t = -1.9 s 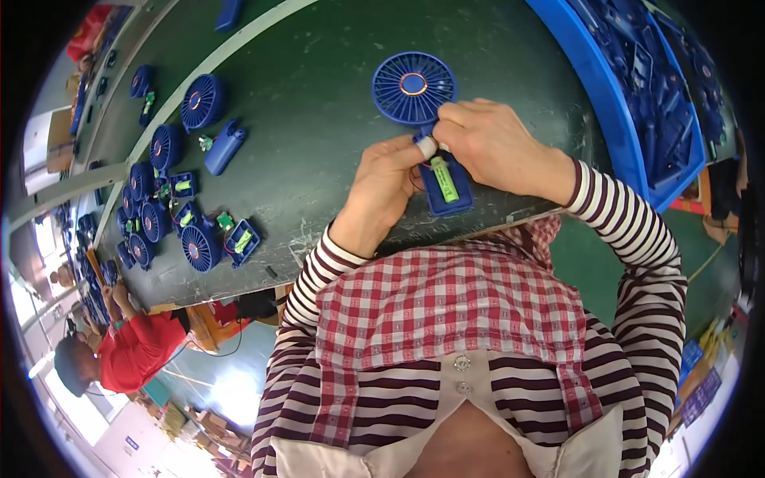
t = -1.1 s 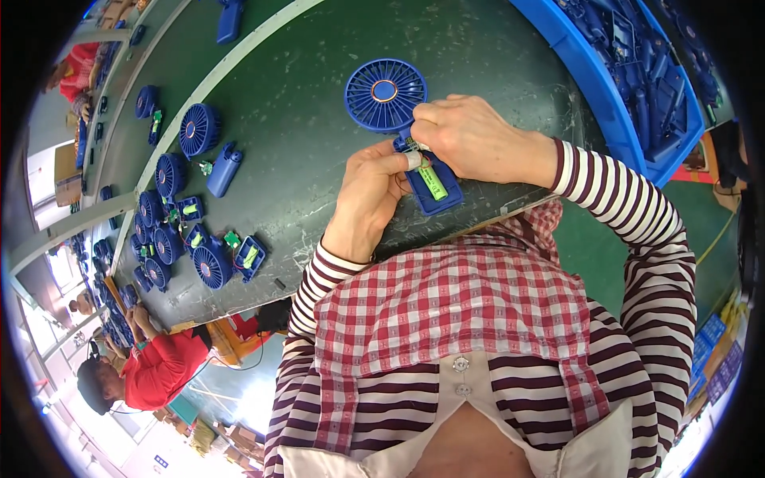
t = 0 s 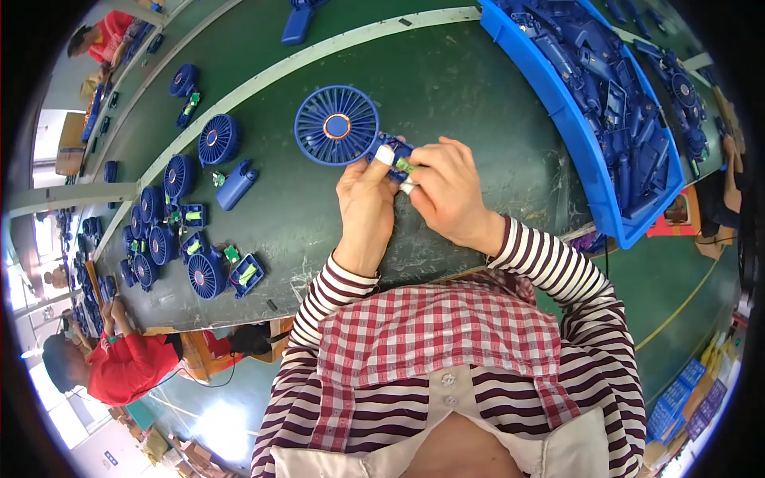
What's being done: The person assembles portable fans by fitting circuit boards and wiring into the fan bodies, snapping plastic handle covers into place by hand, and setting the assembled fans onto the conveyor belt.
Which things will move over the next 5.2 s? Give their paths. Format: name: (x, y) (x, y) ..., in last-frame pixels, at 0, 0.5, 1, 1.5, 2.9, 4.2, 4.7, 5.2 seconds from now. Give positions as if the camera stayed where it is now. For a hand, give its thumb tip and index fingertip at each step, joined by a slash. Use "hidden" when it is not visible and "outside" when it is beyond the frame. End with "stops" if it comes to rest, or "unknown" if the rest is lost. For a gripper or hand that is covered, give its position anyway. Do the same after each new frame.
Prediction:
blue portable fan: (365, 141) (398, 160) (406, 166) (405, 168) (403, 177) (387, 173) stops
blue plastic handle cover: hidden hidden hidden hidden (612, 114) (416, 206) (417, 204) (421, 201)
left hand: (386, 149)/(389, 137) (410, 177)/(399, 152) (402, 178)/(411, 175) (403, 175)/(411, 175) (412, 179)/(417, 181) (392, 157)/(423, 169) (397, 154)/(427, 167) (417, 166)/(427, 173)
right hand: (416, 187)/(419, 180) (432, 179)/(444, 159) (564, 67)/(570, 55) (535, 62)/(528, 41) (605, 105)/(615, 89) (449, 232)/(446, 178) (448, 226)/(449, 178) (437, 219)/(443, 170)

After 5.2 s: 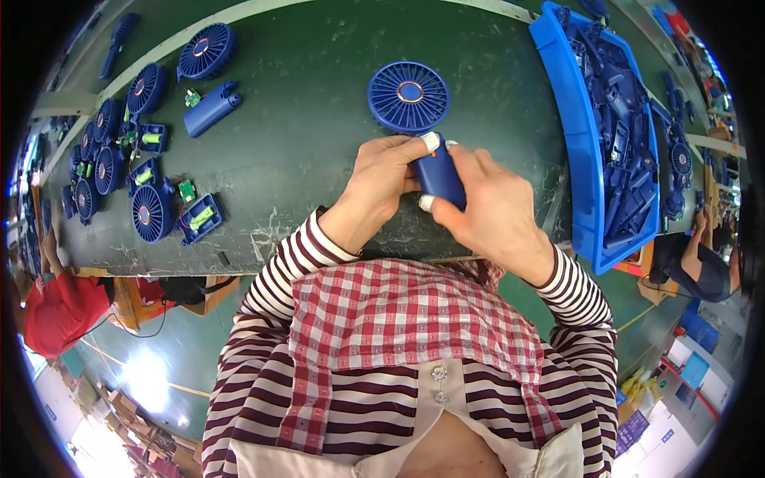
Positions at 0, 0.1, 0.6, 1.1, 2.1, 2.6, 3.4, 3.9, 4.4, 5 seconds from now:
blue portable fan: (420, 131) (413, 124) (414, 114) (421, 94) outside outside outside outside stops
blue plastic handle cover: (439, 174) (433, 171) (437, 172) (443, 153) hidden hidden outside outside stops
blue portable fan: outside outside outside outside outside outside outside outside (515, 36) (435, 88)
left hand: (430, 135)/(433, 145) (423, 133)/(430, 141) (420, 133)/(428, 127) (426, 126)/(429, 104) outside outside outside (464, 1)/(466, 7) (439, 128)/(426, 59) (428, 100)/(431, 106)
right hand: (441, 196)/(461, 148) (443, 187)/(465, 153) (414, 177)/(411, 166) (417, 152)/(414, 141) outside outside outside outside (542, 34)/(515, 15) (450, 66)/(440, 53)

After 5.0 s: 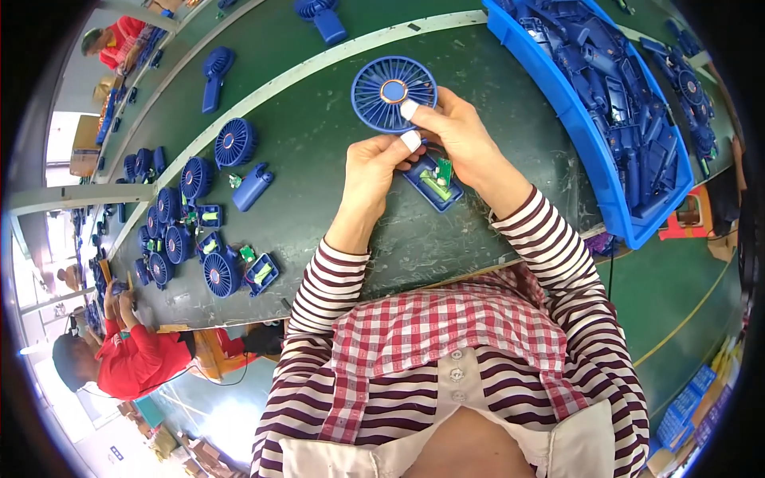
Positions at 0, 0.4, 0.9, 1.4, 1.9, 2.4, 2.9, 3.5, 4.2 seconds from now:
blue portable fan: (408, 127) (377, 133) (395, 133) (434, 123) (441, 132) (425, 144) (420, 145) (406, 141) (419, 160)
left hand: (408, 138)/(417, 141) (384, 134)/(392, 137) (391, 136)/(398, 147) (409, 174)/(383, 164) (430, 172)/(425, 156) (414, 182)/(430, 158) (424, 158)/(424, 161) (398, 147)/(413, 154) (418, 168)/(434, 170)
right hand: (410, 103)/(406, 93) (412, 143)/(409, 125) (416, 130)/(417, 124) (453, 99)/(432, 102) (463, 111)/(440, 112) (443, 124)/(430, 127) (434, 121)/(422, 127) (435, 170)/(433, 155) (433, 165)/(425, 156)

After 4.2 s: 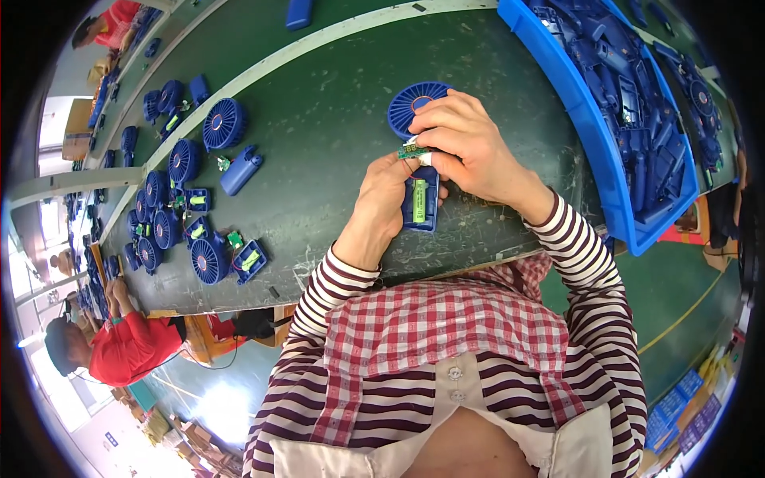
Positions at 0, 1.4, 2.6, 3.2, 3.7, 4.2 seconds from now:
left hand: (416, 155)/(432, 158) (401, 138)/(423, 140) (402, 141)/(422, 145) (409, 145)/(429, 148) (398, 136)/(429, 150) (418, 154)/(435, 159)
right hand: (432, 153)/(425, 143) (453, 148)/(445, 141) (451, 155)/(441, 148) (456, 157)/(443, 150) (448, 170)/(447, 163) (450, 166)/(450, 163)

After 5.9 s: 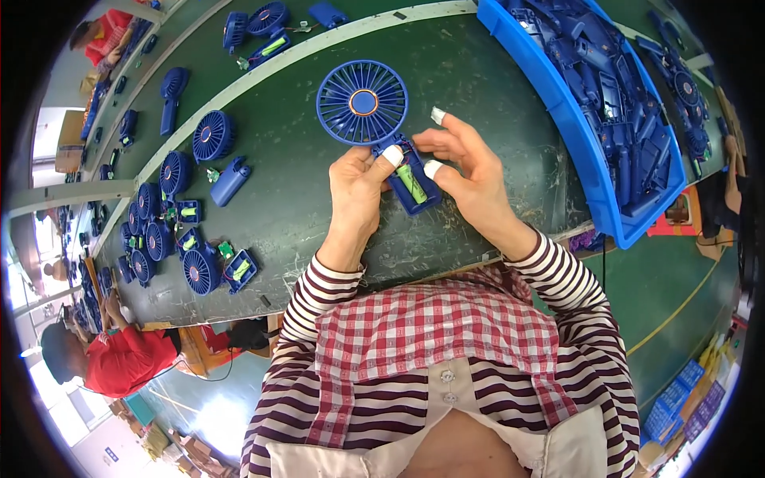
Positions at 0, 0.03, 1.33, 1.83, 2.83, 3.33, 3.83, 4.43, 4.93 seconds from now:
blue portable fan: (380, 136) (379, 137) (398, 162) (377, 164) (392, 156) (404, 160) (401, 155) (412, 160) (422, 161)
blue plastic handle cover: hidden hidden hidden hidden (624, 97) (507, 107) (456, 136) (428, 158) (479, 184)
left hand: (398, 149)/(398, 142) (397, 150)/(397, 142) (412, 175)/(419, 171) (391, 173)/(400, 175) (393, 167)/(404, 169) (401, 168)/(410, 169) (395, 172)/(401, 165) (404, 179)/(411, 175) (395, 161)/(417, 173)
right hand: (434, 168)/(436, 115) (435, 170)/(436, 114) (459, 221)/(425, 199) (581, 28)/(579, 25) (612, 97)/(630, 95) (494, 149)/(498, 94) (423, 169)/(426, 131) (412, 196)/(407, 141) (450, 211)/(462, 154)

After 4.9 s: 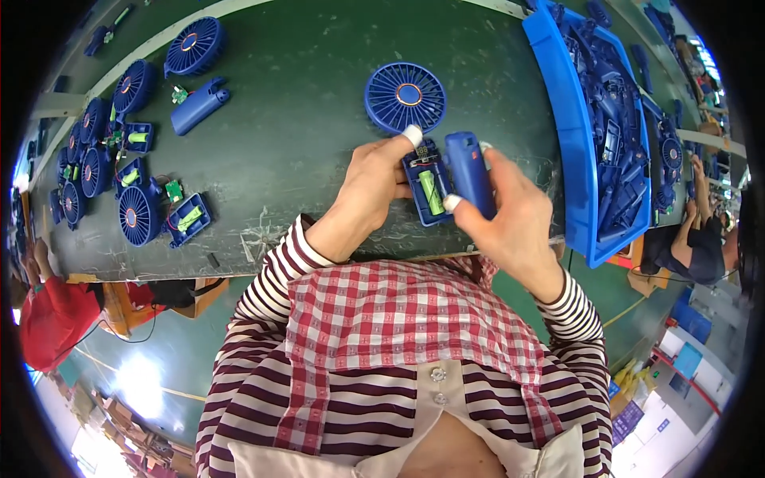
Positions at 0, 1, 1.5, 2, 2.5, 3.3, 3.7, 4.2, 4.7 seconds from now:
blue portable fan: (415, 135) (418, 132) (415, 128) (419, 134) (421, 116) outside outside stops
blue plastic handle cover: (470, 174) (431, 178) (433, 176) (435, 184) (436, 168) outside outside stops
left hand: (413, 129)/(425, 147) (429, 134)/(434, 152) (427, 134)/(431, 142) (429, 142)/(433, 145) (432, 144)/(436, 134) outside outside outside outside
right hand: (461, 197)/(490, 146) (426, 201)/(450, 153) (439, 182)/(457, 162) (426, 179)/(418, 176) (428, 165)/(420, 156) (413, 51)/(410, 40) (415, 58)/(412, 48) (419, 51)/(411, 41) outside

